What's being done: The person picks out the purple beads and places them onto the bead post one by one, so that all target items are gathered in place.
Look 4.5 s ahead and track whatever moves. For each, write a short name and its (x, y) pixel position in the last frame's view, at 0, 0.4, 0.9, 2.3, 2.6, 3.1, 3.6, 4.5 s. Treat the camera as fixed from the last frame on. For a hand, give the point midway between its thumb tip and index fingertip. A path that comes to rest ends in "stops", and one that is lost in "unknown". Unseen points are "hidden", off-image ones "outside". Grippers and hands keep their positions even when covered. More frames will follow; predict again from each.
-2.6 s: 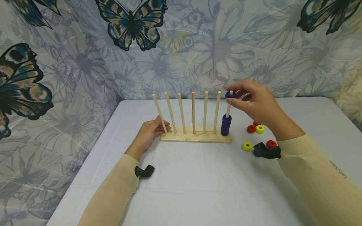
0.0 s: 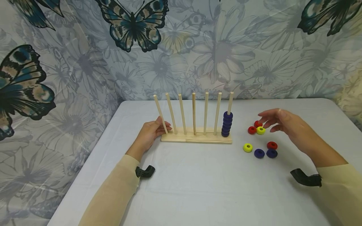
purple bead: (272, 153) (272, 153) (272, 153) (272, 149) (273, 147) (273, 144) (274, 140) (276, 135)
right hand: (272, 113) (276, 122) (281, 130) (274, 148) (275, 148) (275, 145) (277, 141) (279, 136)

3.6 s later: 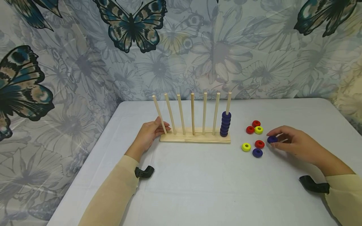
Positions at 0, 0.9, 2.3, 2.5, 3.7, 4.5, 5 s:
purple bead: (272, 139) (273, 135) (254, 123) (251, 120) (231, 96) stops
right hand: (275, 140) (277, 136) (257, 126) (254, 123) (233, 99) (233, 93) (232, 95)

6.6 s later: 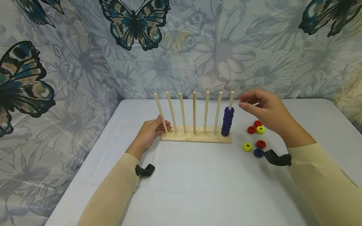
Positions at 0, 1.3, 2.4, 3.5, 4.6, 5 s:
purple bead: (259, 153) (259, 153) (259, 153) (260, 152) (262, 147) (262, 145)
right hand: (245, 102) (270, 117) (267, 142) (263, 153) (264, 147) (265, 146)

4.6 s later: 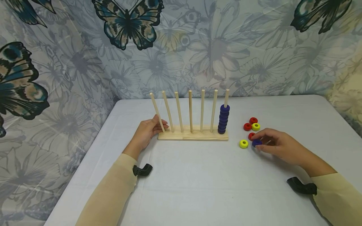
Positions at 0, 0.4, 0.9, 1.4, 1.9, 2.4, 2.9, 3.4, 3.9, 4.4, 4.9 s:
purple bead: (257, 144) (257, 141) (257, 140) (258, 139) (256, 137) (249, 129) (243, 118) (243, 107) (239, 97) (233, 94) (229, 92)
right hand: (260, 144) (261, 143) (261, 141) (261, 140) (259, 139) (253, 133) (246, 121) (245, 109) (242, 99) (235, 96) (231, 94)

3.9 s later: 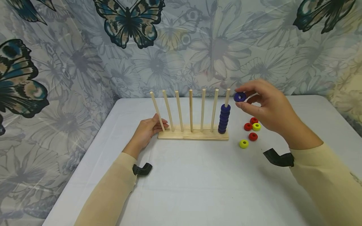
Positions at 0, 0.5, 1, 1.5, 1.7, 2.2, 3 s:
purple bead: (240, 97) (234, 94) (230, 92) (229, 89) (229, 89) (228, 92) (226, 103)
right hand: (243, 98) (237, 95) (232, 94) (232, 91) (232, 90) (230, 93) (233, 101)

